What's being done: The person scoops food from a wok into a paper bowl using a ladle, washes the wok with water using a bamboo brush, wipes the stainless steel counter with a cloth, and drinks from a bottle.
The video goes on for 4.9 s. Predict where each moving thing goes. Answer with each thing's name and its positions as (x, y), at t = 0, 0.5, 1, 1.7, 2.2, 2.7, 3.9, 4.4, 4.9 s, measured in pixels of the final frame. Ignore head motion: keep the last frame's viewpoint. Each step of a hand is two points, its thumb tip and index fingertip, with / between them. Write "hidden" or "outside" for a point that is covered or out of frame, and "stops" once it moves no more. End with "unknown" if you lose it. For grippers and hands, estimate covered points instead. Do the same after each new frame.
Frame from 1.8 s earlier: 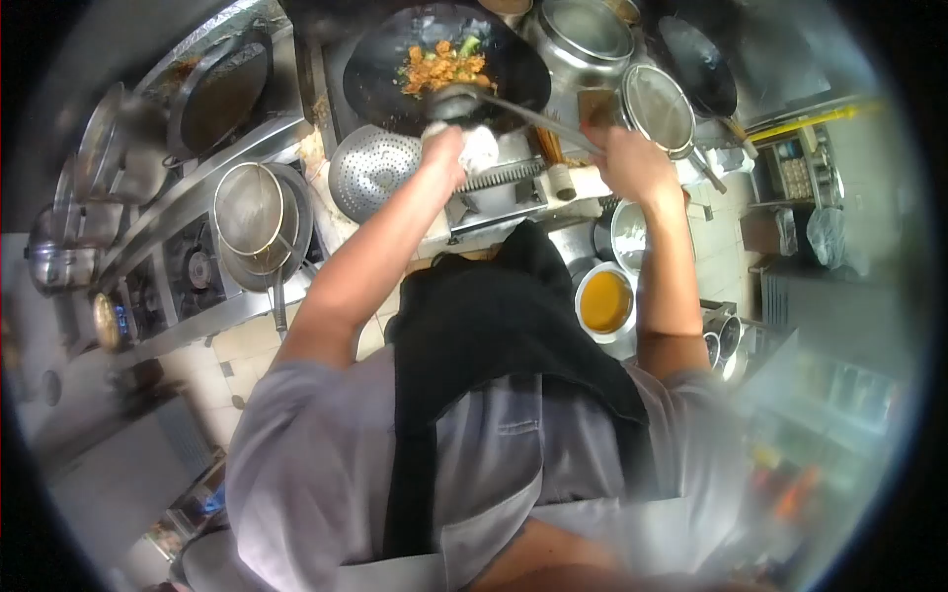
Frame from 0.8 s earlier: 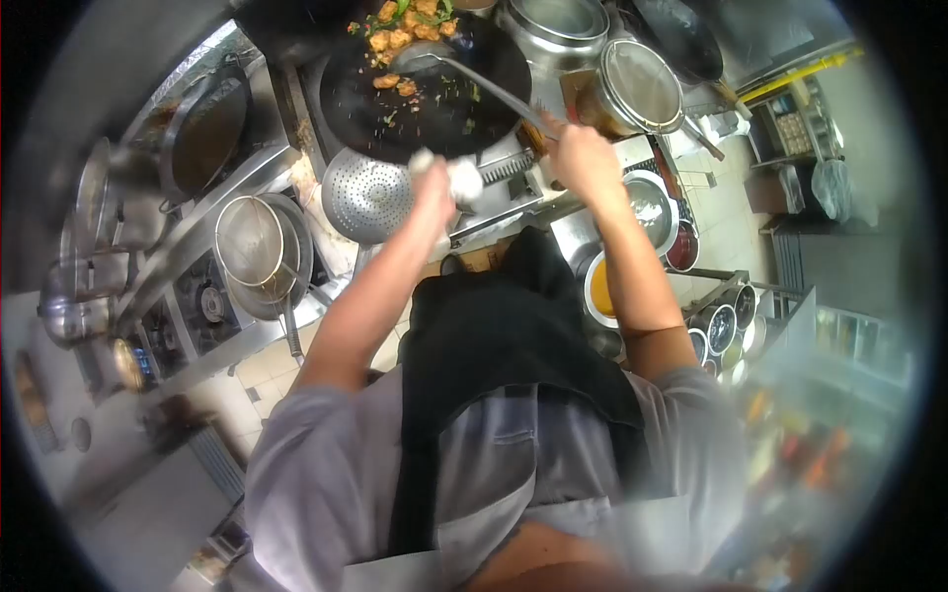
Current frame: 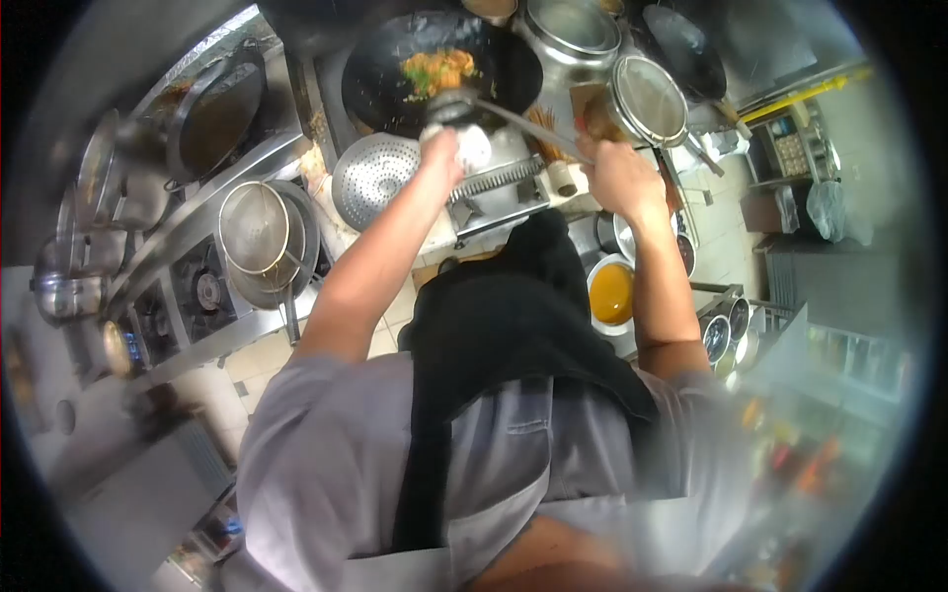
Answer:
black wok: (441, 74) (447, 86) (450, 75) (449, 86) (462, 68) (469, 40) (491, 100) (520, 111) (563, 159)
long metal ladle with wooden grip: (518, 121) (525, 92) (532, 92) (566, 117) (567, 139) (582, 137) (526, 147) (549, 170) (600, 223)
white cloth: (468, 147) (473, 183) (469, 159) (463, 172) (463, 173) (479, 110) (468, 204) (466, 226) (489, 259)
left hand: (452, 130)/(459, 126) (458, 161)/(457, 160) (457, 144)/(460, 143) (443, 148)/(458, 149) (446, 147)/(461, 149) (460, 122)/(475, 129) (459, 171)/(466, 170) (467, 196)/(472, 197) (491, 232)/(498, 233)
right hand: (590, 165)/(584, 145) (585, 164)/(587, 149) (577, 153)/(580, 152) (589, 206)/(585, 205) (569, 241)/(569, 233) (575, 223)/(575, 234) (554, 185)/(534, 189) (571, 248)/(553, 243) (595, 297)/(582, 292)

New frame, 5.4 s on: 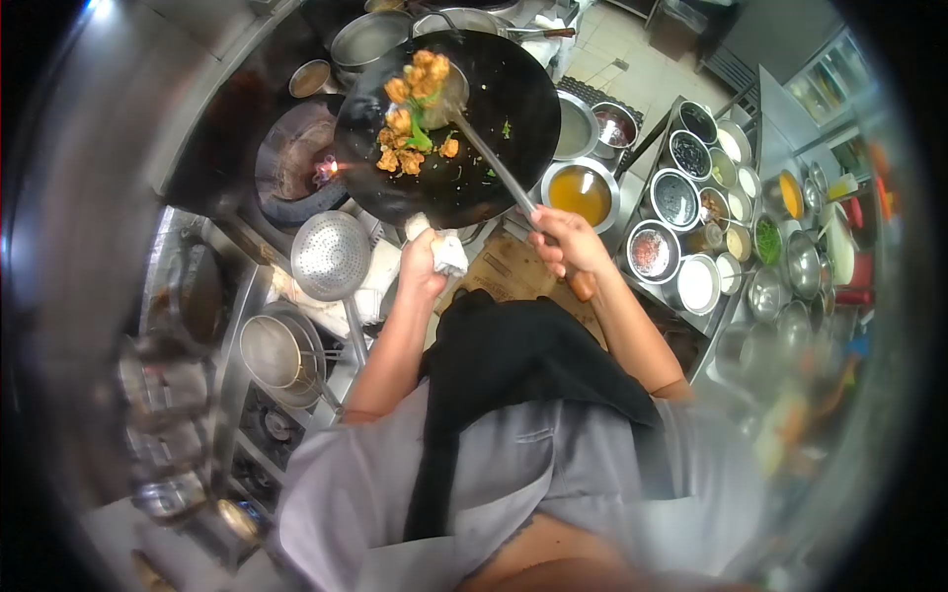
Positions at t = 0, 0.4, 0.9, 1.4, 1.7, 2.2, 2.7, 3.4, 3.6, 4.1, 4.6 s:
black wok: (449, 130) (481, 143) (504, 133) (460, 126) (389, 61) (368, 132) (357, 96) (375, 118) (389, 109) (431, 110) (621, 136)
long metal ladle with wooden grip: (492, 163) (538, 165) (553, 161) (537, 133) (459, 98) (448, 116) (384, 116) (382, 125) (407, 130) (453, 143) (691, 247)
white cloth: (446, 253) (469, 266) (481, 257) (433, 265) (419, 141) (402, 201) (365, 185) (375, 236) (382, 227) (398, 236) (491, 218)
left hand: (435, 230)/(437, 233) (460, 242)/(461, 243) (474, 231)/(475, 233) (417, 222)/(431, 221) (397, 123)/(405, 124) (381, 182)/(389, 181) (354, 166)/(359, 166) (363, 212)/(372, 209) (368, 202)/(378, 199) (391, 210)/(397, 205) (504, 188)/(506, 195)
right hand: (538, 212)/(523, 217) (588, 229)/(571, 229) (588, 249)/(584, 225) (589, 267)/(596, 231) (496, 183)/(498, 151) (484, 184)/(486, 164) (412, 142)/(410, 149) (446, 178)/(428, 178) (456, 166)/(446, 170) (518, 198)/(492, 199) (682, 377)/(667, 336)

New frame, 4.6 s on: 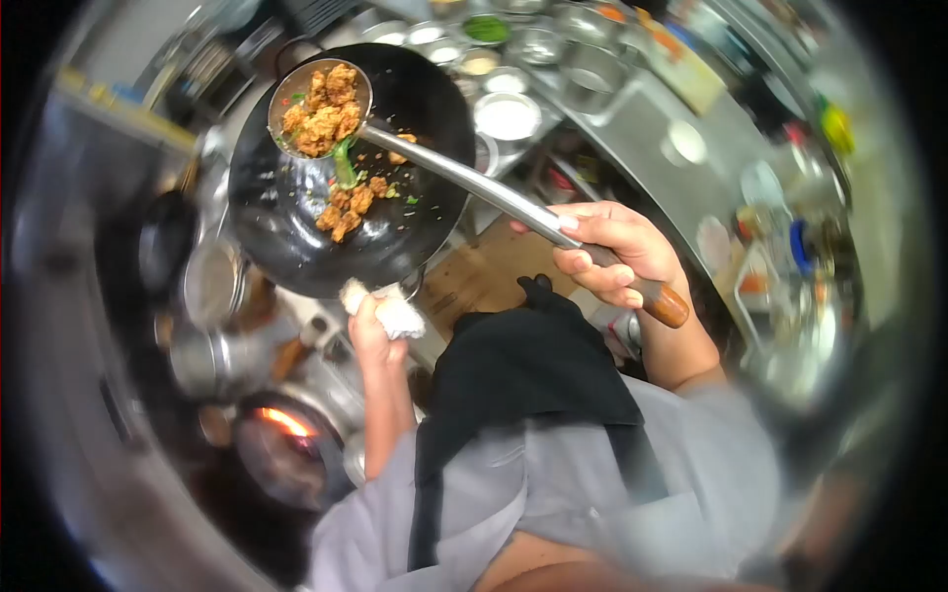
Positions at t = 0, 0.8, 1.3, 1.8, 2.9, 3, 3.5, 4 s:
black wok: (351, 170) (293, 320) (294, 328) (290, 264) (264, 310) (259, 317) (221, 281) (200, 277)
long metal ladle with wooden grip: (459, 178) (731, 277) (645, 269) (584, 231) (420, 308) (405, 314) (328, 338) (283, 361)
white cloth: (393, 312) (367, 481) (362, 492) (328, 393) (321, 408) (326, 411) (325, 394) (276, 342)
left hand: (370, 293)/(376, 293) (339, 457)/(346, 453) (331, 468)/(340, 464) (306, 371)/(314, 369) (300, 385)/(301, 387) (300, 388)/(302, 387) (276, 347)/(288, 359) (247, 325)/(244, 330)
right hand: (571, 221)/(530, 223) (764, 348)/(736, 332) (632, 364)/(649, 336) (574, 314)/(593, 292) (449, 431)/(463, 424) (452, 424)/(466, 423) (441, 477)/(444, 450) (360, 444)/(358, 403)

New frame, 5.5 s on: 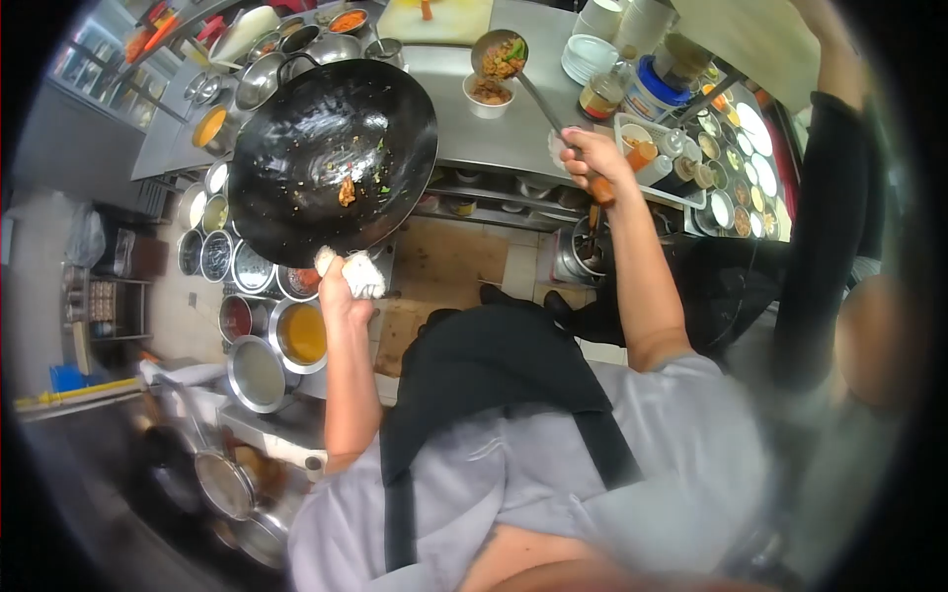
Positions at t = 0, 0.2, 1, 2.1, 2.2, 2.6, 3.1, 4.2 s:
black wok: (333, 163) (337, 163) (348, 168) (342, 167) (342, 169) (331, 170) (282, 180) (265, 153)
long metal ladle with wooden grip: (539, 107) (534, 116) (524, 123) (510, 101) (510, 98) (505, 86) (380, 163) (271, 198)
white cloth: (360, 275) (360, 277) (370, 283) (372, 280) (372, 279) (369, 279) (338, 268) (321, 227)
left hand: (340, 255)/(347, 249) (341, 257)/(348, 253) (350, 264)/(359, 260) (349, 260)/(360, 256) (350, 259)/(360, 255) (345, 259)/(353, 257) (313, 249)/(317, 246) (295, 213)/(300, 208)
right hand: (566, 131)/(559, 134) (546, 145)/(546, 145) (535, 171)/(541, 157) (524, 152)/(533, 134) (524, 152)/(534, 136) (530, 148)/(523, 146) (450, 255)/(450, 226) (311, 203)/(311, 214)

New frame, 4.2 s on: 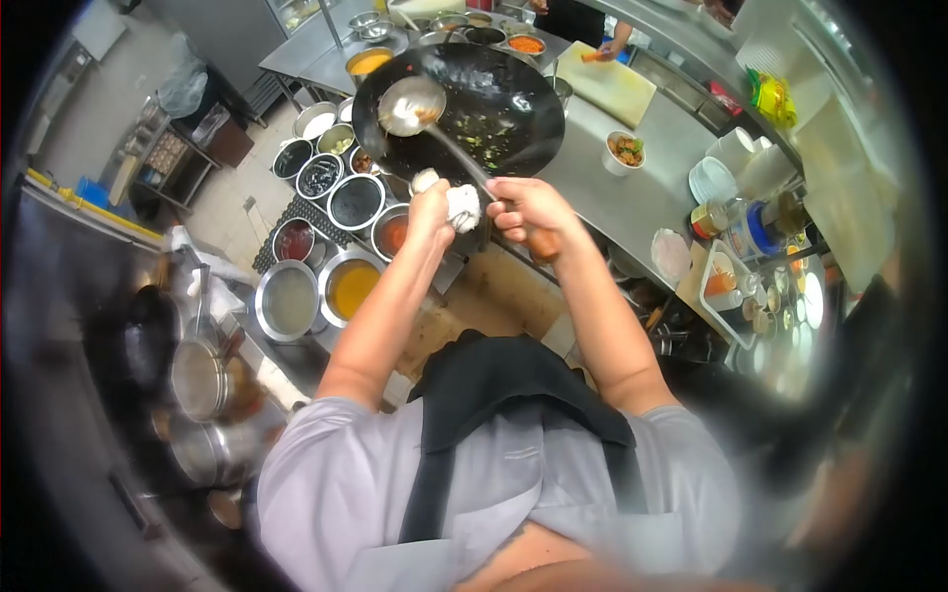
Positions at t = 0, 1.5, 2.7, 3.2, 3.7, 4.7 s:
black wok: (458, 115) (430, 178) (291, 537) stops
long metal ladle with wooden grip: (459, 155) (661, 175) (217, 453) (214, 508) (205, 511) (187, 472)
white cloth: (461, 206) (442, 290) (322, 501) (414, 492) (465, 479) (427, 515)
left hand: (445, 181)/(451, 180) (418, 259)/(450, 260) (317, 520)/(313, 516) (403, 507)/(402, 503) (461, 492)/(461, 491) (414, 527)/(411, 527)
right hand: (493, 181)/(486, 190) (655, 218)/(651, 216) (271, 429)/(266, 426) (225, 488)/(224, 484) (210, 506)/(206, 505) (185, 468)/(184, 465)

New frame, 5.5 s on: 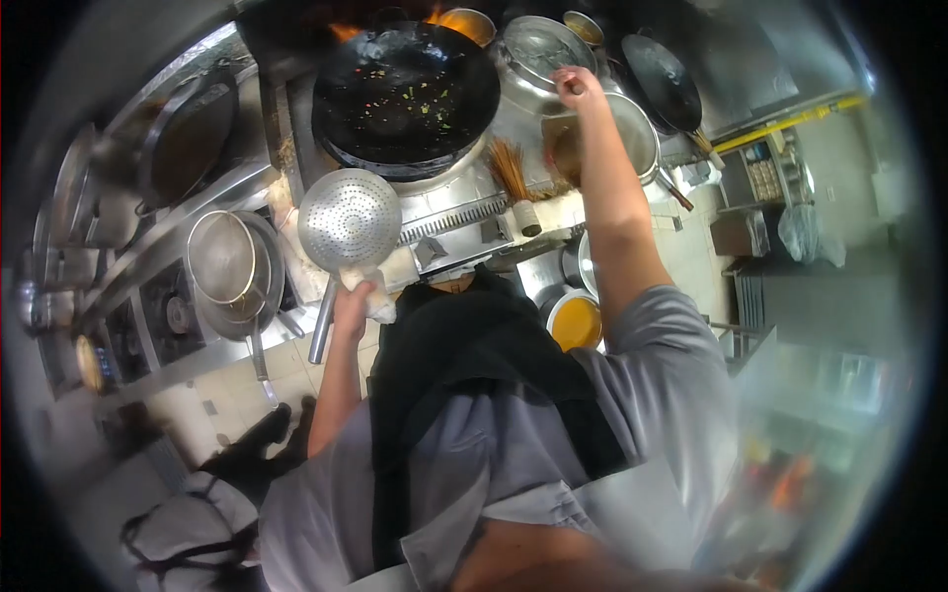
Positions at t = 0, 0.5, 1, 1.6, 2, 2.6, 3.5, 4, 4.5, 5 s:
long metal ladle with wooden grip: (557, 67) (529, 26) (551, 75) (558, 102) (547, 130) (563, 70) (577, 79) (527, 128) (526, 142) (557, 169)
white cloth: (373, 296) (382, 295) (380, 289) (395, 270) (399, 274) (408, 286) (430, 281) (390, 291) (393, 272) (414, 247)
left hand: (370, 283)/(365, 268) (376, 280)/(374, 270) (375, 272)/(369, 265) (395, 253)/(396, 246) (399, 254)/(398, 249) (406, 268)/(394, 259) (432, 264)/(427, 263) (385, 273)/(382, 267) (391, 256)/(382, 243) (404, 227)/(402, 223)
right hand: (560, 67)/(558, 68) (536, 39)/(535, 48) (557, 82)/(549, 85) (599, 120)/(578, 126) (598, 180)/(583, 186) (559, 101)/(562, 114) (621, 101)/(604, 109) (580, 166)/(567, 170) (561, 222)/(566, 201) (571, 242)/(577, 238)

